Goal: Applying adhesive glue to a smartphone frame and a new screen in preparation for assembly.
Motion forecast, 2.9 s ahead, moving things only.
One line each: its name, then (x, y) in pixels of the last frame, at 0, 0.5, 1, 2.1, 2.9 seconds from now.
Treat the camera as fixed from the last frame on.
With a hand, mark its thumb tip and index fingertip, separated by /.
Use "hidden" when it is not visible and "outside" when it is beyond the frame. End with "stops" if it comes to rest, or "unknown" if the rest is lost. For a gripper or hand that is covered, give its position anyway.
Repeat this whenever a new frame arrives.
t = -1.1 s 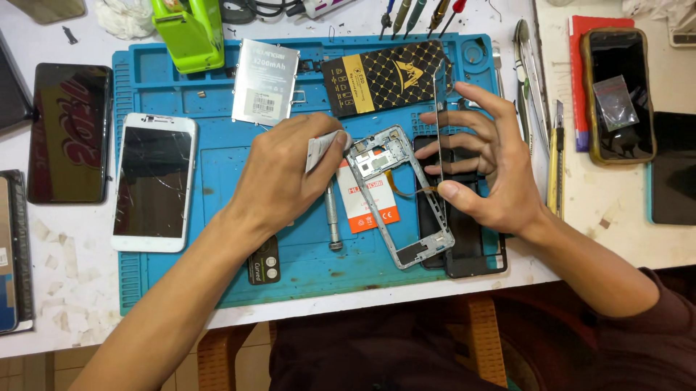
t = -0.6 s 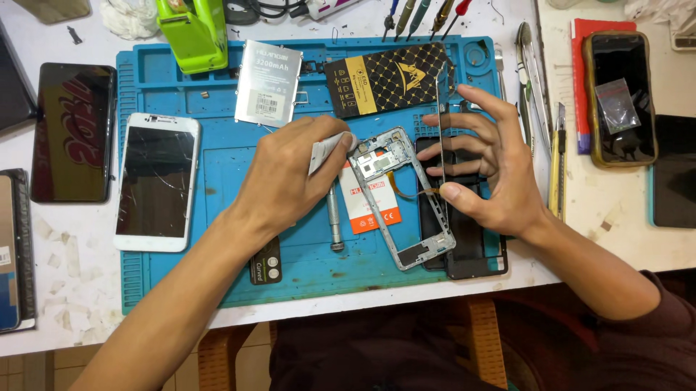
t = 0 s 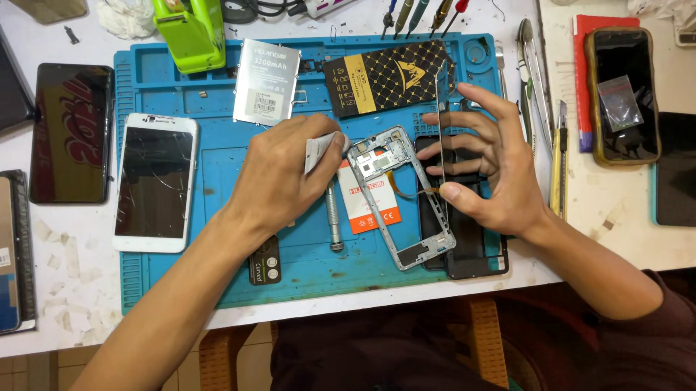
white glue tube: (318, 151) (321, 153) (318, 151) (274, 104) (278, 107)
left hand: (341, 139)/(335, 144) (345, 140)/(343, 142) (339, 138)/(335, 143) (307, 96)/(308, 98) (293, 95)/(282, 105)

